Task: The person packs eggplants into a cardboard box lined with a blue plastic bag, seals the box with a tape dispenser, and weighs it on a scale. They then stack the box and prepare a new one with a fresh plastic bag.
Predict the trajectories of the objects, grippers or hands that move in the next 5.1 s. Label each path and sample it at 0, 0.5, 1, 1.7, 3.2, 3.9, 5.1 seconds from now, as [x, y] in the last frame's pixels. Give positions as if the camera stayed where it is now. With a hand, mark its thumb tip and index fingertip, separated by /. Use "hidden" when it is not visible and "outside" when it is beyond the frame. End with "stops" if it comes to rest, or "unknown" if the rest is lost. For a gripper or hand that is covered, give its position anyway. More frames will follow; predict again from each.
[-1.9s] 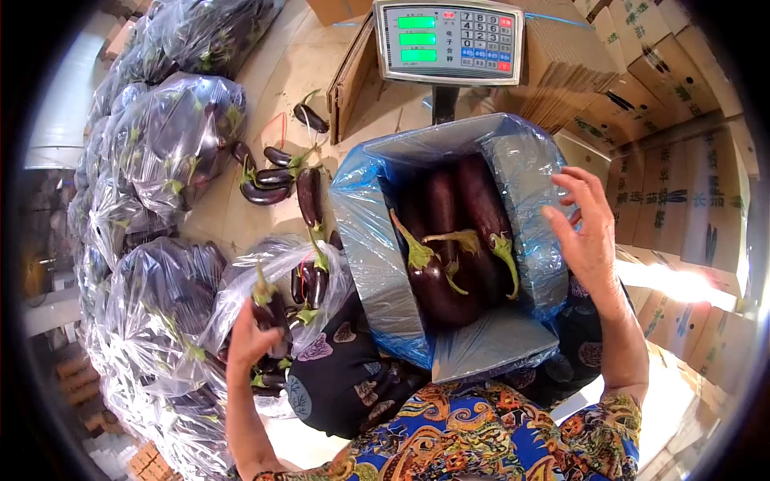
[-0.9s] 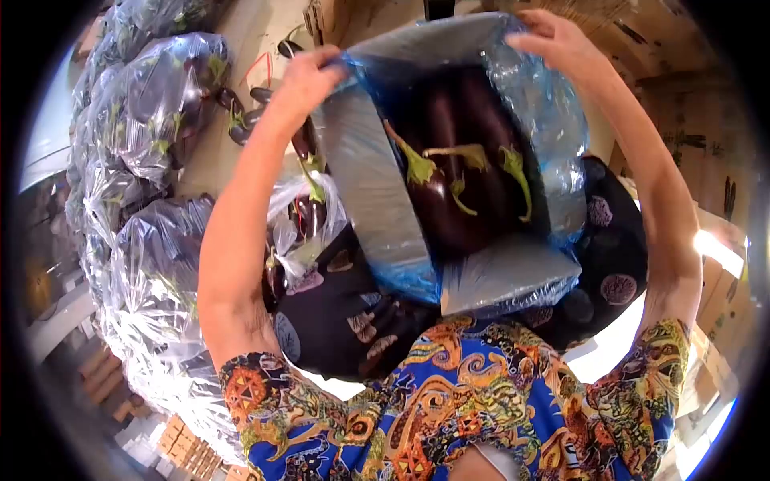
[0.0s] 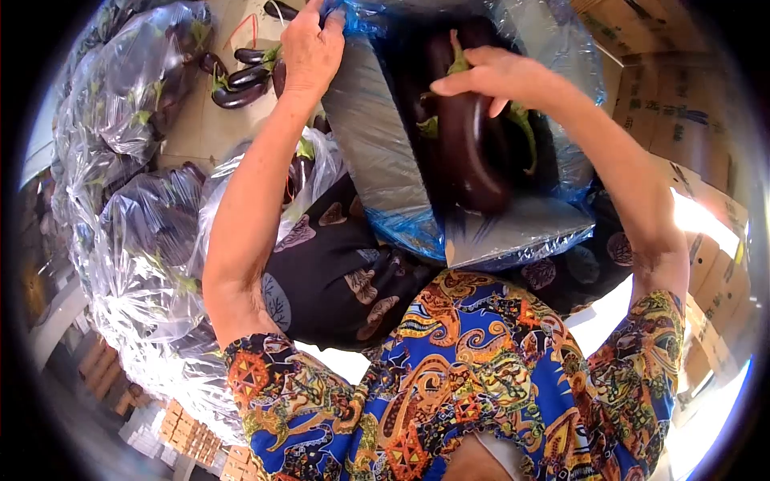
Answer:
cardboard box with green print: [463, 126] [465, 130] [470, 119] [461, 109] stops
blue plastic liner bag: [463, 126] [465, 133] [469, 119] [461, 98] [516, 146] [496, 112] [465, 92]
left hand: [342, 10]/[336, 5] [344, 19]/[339, 8] [349, 14]/[344, 7] [344, 41]/[328, 38] [501, 206]/[483, 197] [524, 139]/[522, 91] [496, 149]/[510, 143]
right hand: [437, 88]/[465, 82] [422, 102]/[457, 78] [440, 97]/[465, 53] outside [598, 145]/[589, 149] [526, 80]/[510, 83] [507, 73]/[499, 71]

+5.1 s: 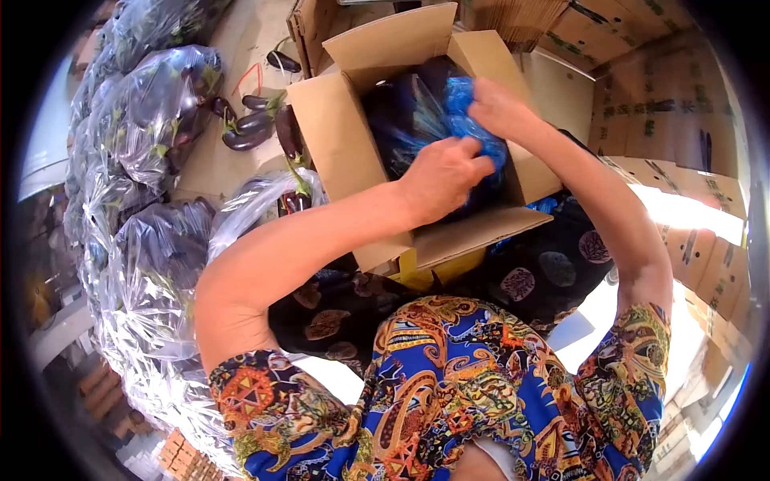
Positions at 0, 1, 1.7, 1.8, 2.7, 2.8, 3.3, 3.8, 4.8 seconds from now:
cardboard box with green print: [421, 138] [421, 138] [437, 144] [437, 145] [438, 140] [437, 141] [422, 140] [446, 137] [444, 135]
blue plastic liner bag: [439, 130] [436, 148] [451, 155] [449, 156] [429, 118] stops
left hand: [469, 179]/[480, 172] [435, 49]/[444, 27] [415, 98]/[438, 71] [412, 102]/[433, 73] [442, 165]/[435, 76] [440, 166]/[434, 77] [432, 143]/[429, 75] [417, 50]/[387, 19] [455, 76]/[451, 41]
right hand: [477, 107]/[472, 106] [446, 127]/[427, 99] [457, 110]/[447, 89] [460, 128]/[448, 101] [493, 149]/[508, 76] [514, 137]/[540, 93] [445, 195]/[450, 138] [462, 148]/[460, 111] [481, 149]/[458, 97]

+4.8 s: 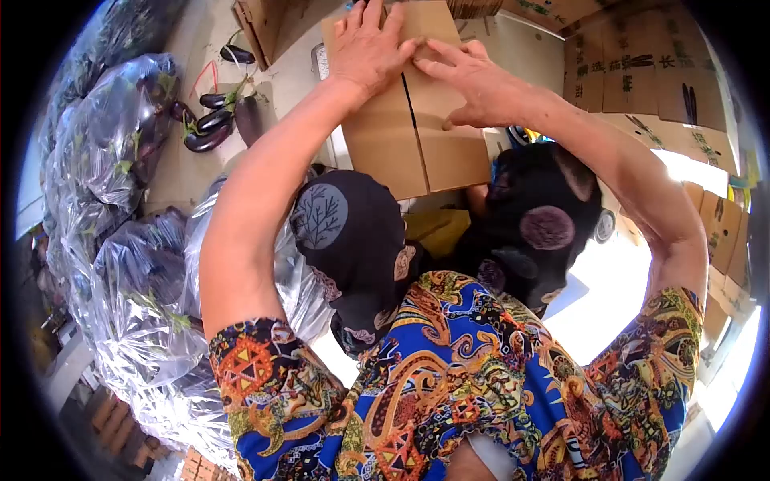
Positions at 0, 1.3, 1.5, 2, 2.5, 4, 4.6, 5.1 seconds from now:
yellow tape dispenser: hidden [596, 84] [641, 105] [629, 99] [536, 55] [418, 70] [411, 72] [412, 73]
left hand: [415, 40]/[409, 4] [533, 86]/[541, 19] [551, 112]/[548, 98] outside/[570, 23] [468, 14]/[473, 38] [338, 108]/[337, 112] [350, 103]/[346, 105] [424, 17]/[406, 10]
right hand: [452, 114]/[422, 61] [602, 99]/[599, 74] [657, 131]/[644, 90] [619, 137]/[635, 90] [538, 105]/[556, 38] [456, 94]/[437, 37] [448, 93]/[436, 40] [456, 88]/[449, 46]

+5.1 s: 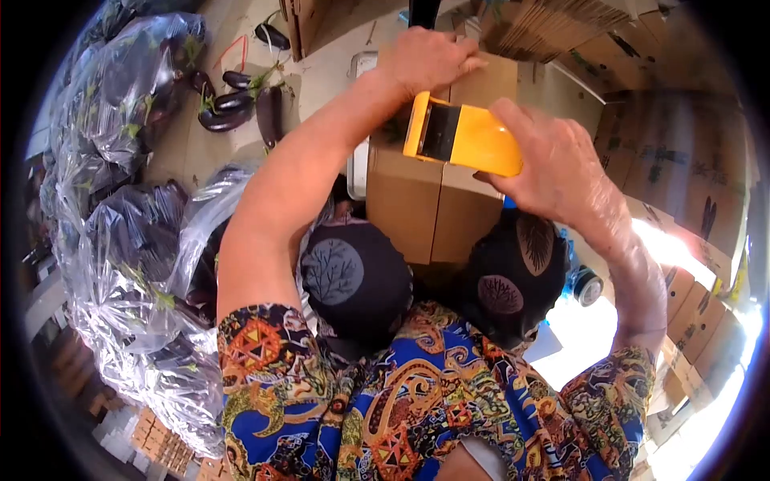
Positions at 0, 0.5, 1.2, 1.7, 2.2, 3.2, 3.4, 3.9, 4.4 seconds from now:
cardboard box with green print: [439, 162] [436, 159] [408, 150] [432, 157] [398, 144] [432, 154] [436, 145] [380, 123] [381, 122]
yellow tape dispenser: [463, 136] [541, 167] [520, 164] [481, 150] [366, 114] [536, 179] [516, 151] [362, 88] [496, 153]
left hand: [480, 67]/[464, 53] [470, 65]/[459, 54] [352, 98]/[377, 97] [369, 93]/[396, 102] [353, 115]/[350, 84] [360, 94]/[388, 101] [366, 97]/[392, 106] [344, 94]/[346, 64] [332, 66]/[328, 80]
right hand: [498, 162]/[504, 121] [552, 195]/[561, 155] [526, 187]/[540, 160] [511, 181]/[523, 138] [395, 132]/[406, 92] [533, 197]/[549, 174] [531, 175]/[549, 144] [408, 98]/[414, 69] [502, 178]/[524, 155]

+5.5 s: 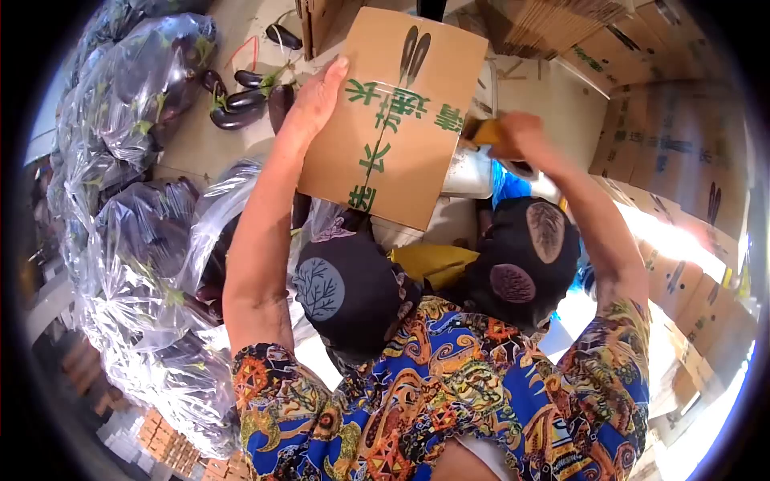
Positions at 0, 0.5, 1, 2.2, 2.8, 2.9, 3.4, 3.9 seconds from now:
cardboard box with green print: [392, 118] [481, 155] [418, 173] [457, 131] stops
yellow tape dispenser: [491, 136] [595, 102] [463, 108] [566, 124] [481, 112] [476, 113] [455, 122] [468, 114]
left hand: [344, 62]/[341, 57] [487, 164]/[509, 117] [340, 165]/[350, 168] [382, 48]/[400, 47] [389, 69]/[416, 84] [396, 74]/[422, 92] [399, 99]/[411, 110] [270, 105]/[279, 114]
right hand: [495, 150]/[502, 131] [615, 92]/[591, 86] [457, 92]/[458, 82] [561, 160]/[581, 115] [485, 162]/[502, 95] [481, 161]/[496, 93] [466, 164]/[482, 98] [489, 157]/[502, 94]

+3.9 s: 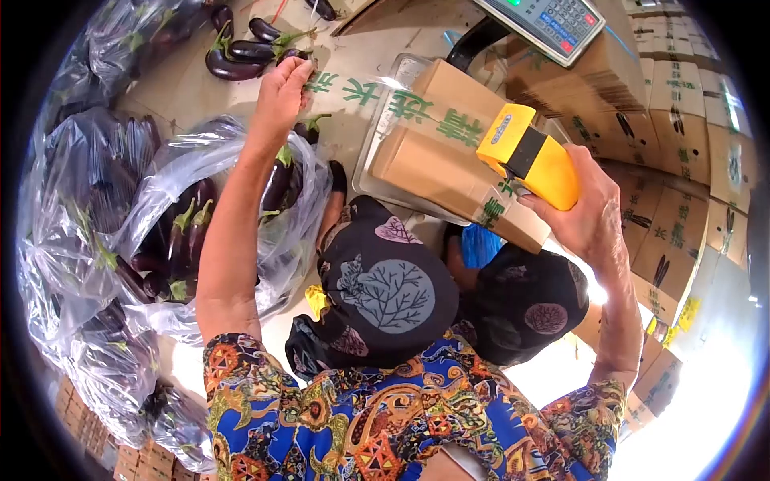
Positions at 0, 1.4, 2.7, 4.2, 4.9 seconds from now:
yellow tape dispenser: [527, 159] [531, 158] [560, 215] [507, 202] [535, 208]
left hand: [310, 65]/[315, 78] [391, 95]/[386, 87] [441, 77]/[420, 53] [404, 58]/[388, 34] [415, 58]/[397, 34]
right hand: [532, 200]/[561, 155] [524, 184]/[545, 138] [559, 236]/[579, 212] [488, 196]/[490, 189] [532, 211]/[545, 207]

